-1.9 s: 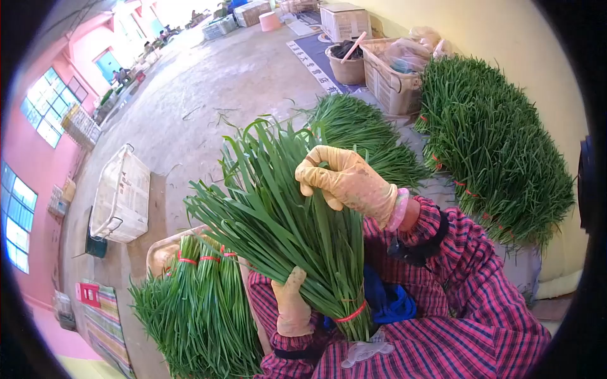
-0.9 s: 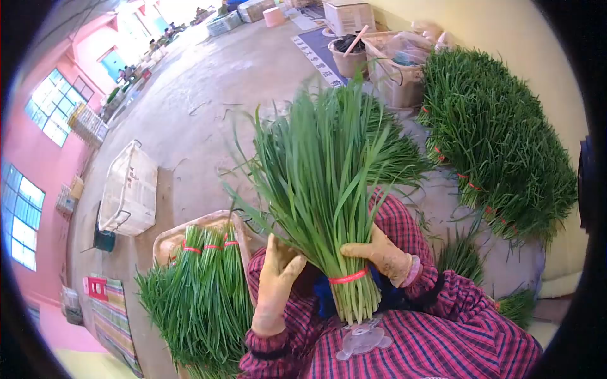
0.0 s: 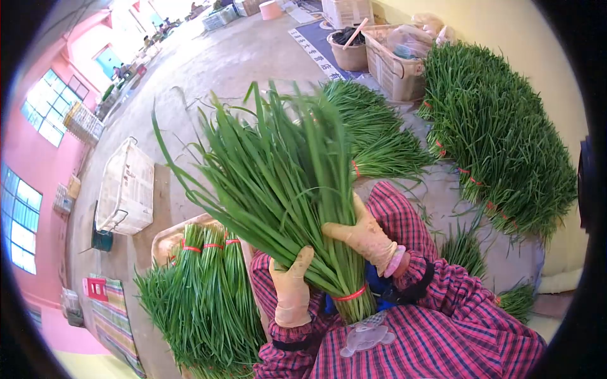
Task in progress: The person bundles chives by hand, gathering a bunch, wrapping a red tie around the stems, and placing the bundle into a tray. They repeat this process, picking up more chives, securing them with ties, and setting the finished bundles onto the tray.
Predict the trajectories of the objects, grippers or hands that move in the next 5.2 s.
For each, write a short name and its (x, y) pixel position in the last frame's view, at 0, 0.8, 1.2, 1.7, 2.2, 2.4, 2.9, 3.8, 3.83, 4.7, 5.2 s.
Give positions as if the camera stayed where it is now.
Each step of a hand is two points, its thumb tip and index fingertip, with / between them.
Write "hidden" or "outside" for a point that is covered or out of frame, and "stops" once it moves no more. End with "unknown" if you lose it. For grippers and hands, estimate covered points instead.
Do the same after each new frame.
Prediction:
chive bundle with red tie: (299, 204) (314, 204) (303, 207) (294, 213) (305, 221) (306, 221) (310, 221) (297, 217) (297, 218) (280, 234) (266, 219)
left hand: (314, 250)/(299, 235) (304, 253)/(294, 237) (307, 253)/(301, 244) (315, 251)/(308, 238) (322, 248)/(315, 236) (323, 247)/(317, 236) (324, 247)/(317, 236) (278, 256)/(278, 241) (277, 256)/(279, 241) (200, 212)/(225, 192) (208, 191)/(211, 177)
right hand: (324, 225)/(333, 192) (347, 227)/(350, 199) (365, 207)/(373, 181) (309, 218)/(290, 195) (261, 202)/(251, 189) (258, 203)/(257, 190) (258, 199)/(263, 191) (361, 268)/(365, 237) (356, 278)/(360, 241) (353, 310)/(341, 263) (346, 312)/(337, 264)

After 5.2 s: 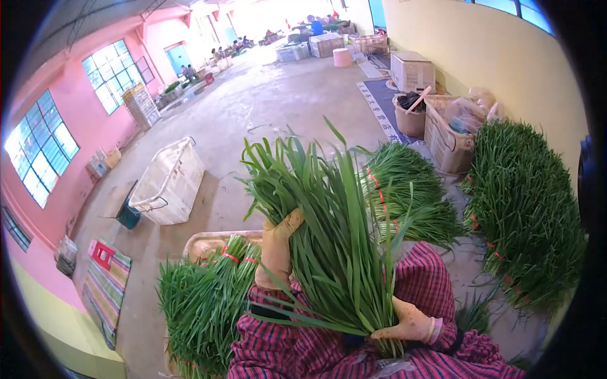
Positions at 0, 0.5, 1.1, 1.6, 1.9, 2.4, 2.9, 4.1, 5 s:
chive bundle with red tie: (334, 244) (372, 258) (389, 231) (99, 288) (140, 302) (209, 287) (217, 292) (225, 294) (224, 294)
left hand: (298, 209)/(299, 199) (290, 272)/(261, 243) (397, 264)/(376, 216) (40, 231)/(54, 213) (152, 273)/(139, 256) (211, 252)/(205, 244) (219, 257)/(220, 255) (215, 268)/(203, 258) (216, 267)/(206, 262)
right hand: (373, 337)/(373, 298) (407, 267)/(390, 289) (394, 279)/(400, 215) (333, 292)/(326, 239) (322, 289)/(312, 257) (328, 282)/(321, 270) (317, 278)/(314, 269) (205, 259)/(202, 250) (219, 304)/(208, 289)

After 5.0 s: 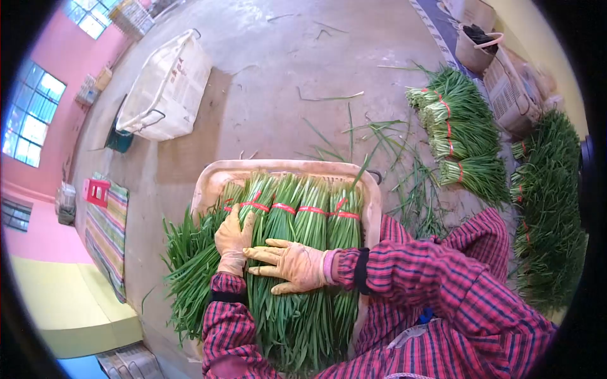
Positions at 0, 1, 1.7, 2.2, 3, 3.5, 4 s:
chive bundle with red tie: (258, 244) (247, 244) (212, 246) stops
chive bundle with red tie: (476, 174) (476, 174) (476, 174) (489, 178) (469, 252) (441, 244) (452, 255)
left hand: (251, 216)/(234, 206) (239, 252)/(222, 235) (314, 242)/(295, 220) (343, 228)/(323, 208) (478, 291)/(477, 263) (474, 308)/(473, 286) (463, 318)/(462, 284)
right hand: (275, 292)/(254, 269) (326, 264)/(307, 237) (460, 188)/(463, 169) (468, 181)/(469, 164) (515, 311)/(522, 293) (481, 322)/(490, 309) (484, 339)/(484, 336)

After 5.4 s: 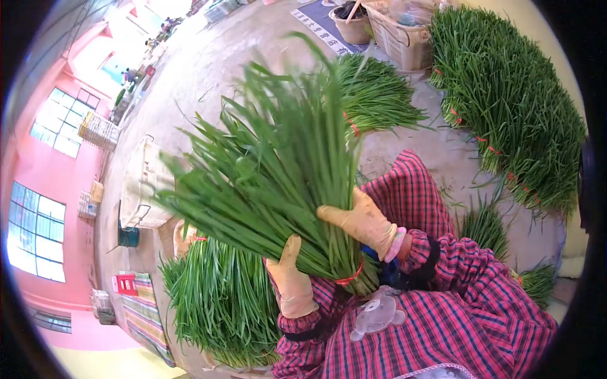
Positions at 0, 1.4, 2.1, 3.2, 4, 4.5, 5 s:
chive bundle with red tie: (289, 189) (306, 193) (311, 191) (320, 190) (311, 194) stops
left hand: (299, 240)/(283, 224) (310, 243)/(302, 233) (304, 234)/(294, 220) (317, 238)/(303, 220) (312, 237)/(307, 225) (312, 235)/(306, 222) (314, 234)/(309, 220)
right hand: (319, 212)/(321, 189) (317, 180)/(311, 167) (326, 154)/(325, 154) (326, 174)/(311, 155) (329, 167)/(322, 160) (333, 167)/(332, 161) (328, 191)/(319, 169)

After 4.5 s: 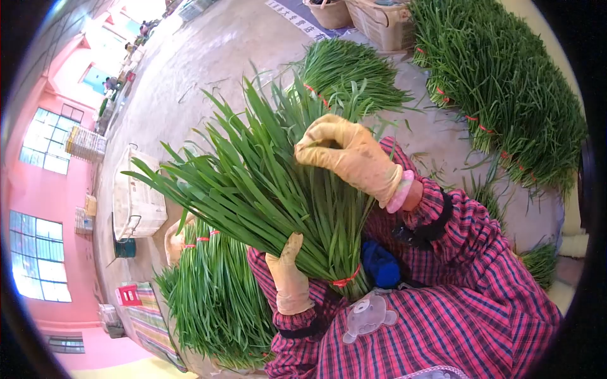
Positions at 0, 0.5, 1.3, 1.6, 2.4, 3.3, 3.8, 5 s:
chive bundle with red tie: (285, 197) (287, 199) (286, 197) (289, 194) (282, 196) (267, 202) (275, 202) (271, 190)
left hand: (294, 238)/(286, 225) (295, 238)/(288, 223) (294, 235)/(289, 223) (288, 235)/(281, 223) (281, 237)/(275, 222) (268, 241)/(262, 228) (281, 234)/(268, 219) (270, 227)/(276, 211)
right hand: (302, 169)/(302, 162) (302, 195)/(290, 171) (291, 156)/(291, 151) (345, 120)/(338, 120) (352, 137)/(352, 140) (300, 203)/(311, 160) (302, 213)/(302, 178) (319, 233)/(302, 211)

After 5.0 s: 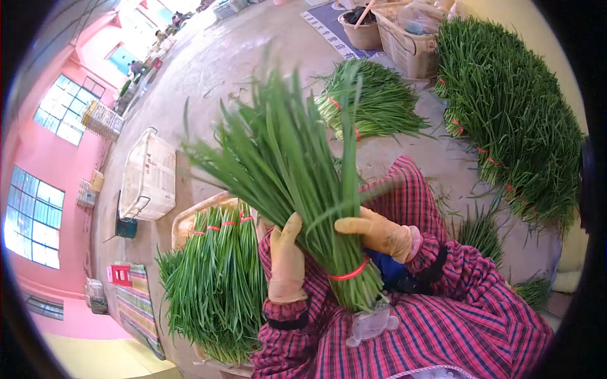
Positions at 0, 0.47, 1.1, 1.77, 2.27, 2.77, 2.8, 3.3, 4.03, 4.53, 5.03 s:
chive bundle with red tie: (299, 185) (315, 192) (312, 188) (309, 187) (315, 176) (290, 179) (290, 178) (307, 178) (301, 175) (360, 157) (333, 177)
left hand: (293, 217)/(299, 205) (287, 223)/(285, 212) (290, 225)/(288, 215) (286, 225)/(278, 212) (286, 222)/(284, 206) (269, 215)/(278, 197) (274, 214)/(281, 197) (292, 214)/(288, 202) (269, 170)/(266, 160) (271, 271)/(264, 250) (274, 304)/(270, 275)
right hand: (337, 227)/(323, 208) (338, 201)/(333, 190) (344, 208)/(337, 194) (336, 202)/(334, 187) (349, 204)/(336, 194) (339, 222)/(327, 186) (342, 221)/(333, 179) (338, 204)/(330, 191) (325, 218)/(318, 197) (390, 135)/(374, 132) (378, 151)/(350, 151)

